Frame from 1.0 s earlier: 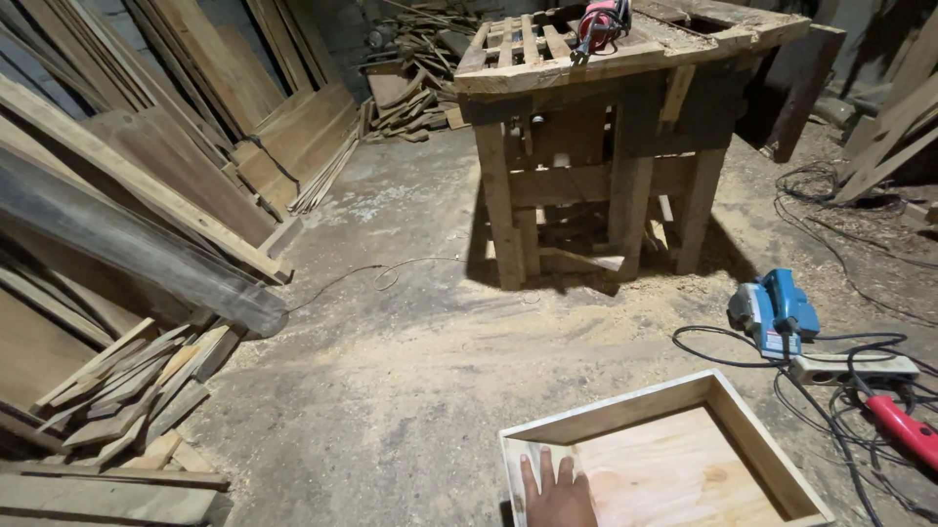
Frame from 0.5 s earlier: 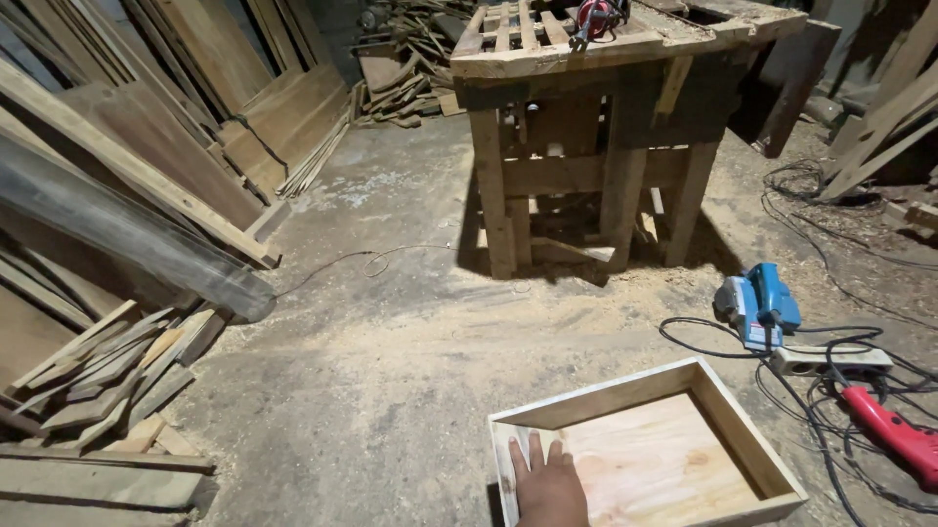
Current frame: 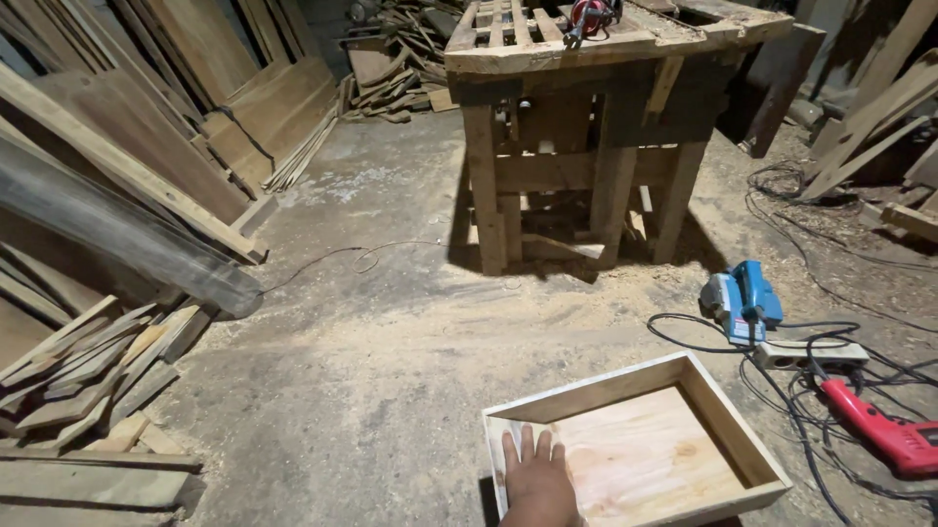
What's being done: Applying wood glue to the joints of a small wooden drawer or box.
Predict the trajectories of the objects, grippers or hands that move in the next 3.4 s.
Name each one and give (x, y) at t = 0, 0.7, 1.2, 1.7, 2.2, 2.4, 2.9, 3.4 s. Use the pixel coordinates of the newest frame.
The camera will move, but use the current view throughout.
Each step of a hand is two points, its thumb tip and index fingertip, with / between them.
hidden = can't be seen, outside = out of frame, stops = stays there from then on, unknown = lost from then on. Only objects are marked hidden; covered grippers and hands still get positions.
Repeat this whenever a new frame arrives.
left hand: (575, 524)/(554, 446) (584, 524)/(560, 465) outside/(555, 484) outside/(562, 488) (569, 517)/(553, 473) (571, 507)/(550, 476) (575, 501)/(555, 462) (571, 523)/(558, 442)
right hand: (869, 493)/(876, 492) (694, 422)/(730, 413) (693, 426)/(733, 406) (692, 443)/(735, 412) (688, 446)/(731, 416) (689, 448)/(733, 413) (695, 453)/(738, 404) (694, 459)/(740, 403)

